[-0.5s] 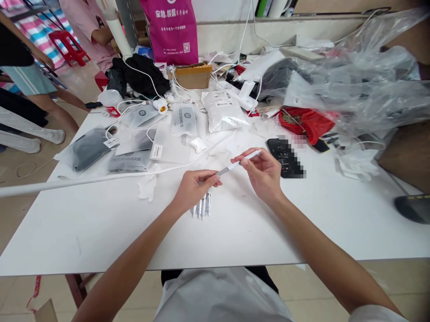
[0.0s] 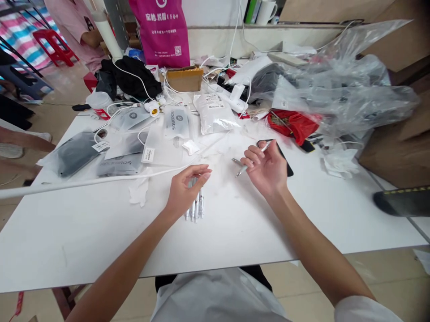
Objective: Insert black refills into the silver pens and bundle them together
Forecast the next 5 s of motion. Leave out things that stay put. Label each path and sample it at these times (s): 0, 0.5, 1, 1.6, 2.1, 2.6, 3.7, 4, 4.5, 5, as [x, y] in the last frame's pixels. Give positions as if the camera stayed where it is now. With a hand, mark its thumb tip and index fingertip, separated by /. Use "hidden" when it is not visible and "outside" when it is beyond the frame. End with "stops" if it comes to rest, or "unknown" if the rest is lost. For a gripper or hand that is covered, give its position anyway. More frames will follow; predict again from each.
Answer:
silver pen with grey grip: [254, 158] [272, 160] [244, 162] [203, 204] [207, 200] stops
silver pen with grey grip: [239, 164] [239, 164] [239, 164] [239, 164] [247, 164] [219, 147] [215, 167] [219, 170] [214, 176] [223, 168]
left hand: [211, 175]/[209, 168] [201, 168]/[201, 163] [206, 179]/[208, 169] [201, 178]/[206, 170] [204, 179]/[209, 173] [207, 180]/[204, 158] [209, 181]/[216, 177] [206, 178]/[212, 177] [206, 181]/[215, 178] [197, 173]/[206, 169]
right hand: [274, 136]/[264, 153] [294, 137]/[287, 158] [269, 161]/[257, 171] [217, 212]/[207, 208] [245, 174]/[246, 168] [220, 169]/[221, 166] [217, 179]/[218, 179] [216, 180]/[215, 179] [217, 181]/[218, 182] [225, 172]/[221, 172]

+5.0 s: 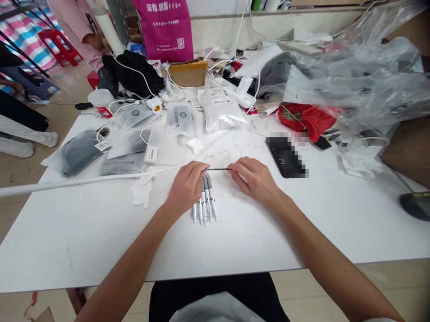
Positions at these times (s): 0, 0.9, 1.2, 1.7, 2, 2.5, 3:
silver pen with grey grip: [232, 169] [237, 166] [233, 171] [237, 167] [236, 165] [236, 167] [222, 174]
black pen refill: [217, 169] [219, 169] [218, 173] [215, 170] [212, 169] [213, 168] [211, 176]
left hand: [202, 173]/[211, 168] [206, 173]/[210, 172] [210, 177]/[213, 175] [207, 174]/[211, 174] [205, 172]/[209, 172] [206, 174]/[210, 173] [211, 180]/[216, 175]

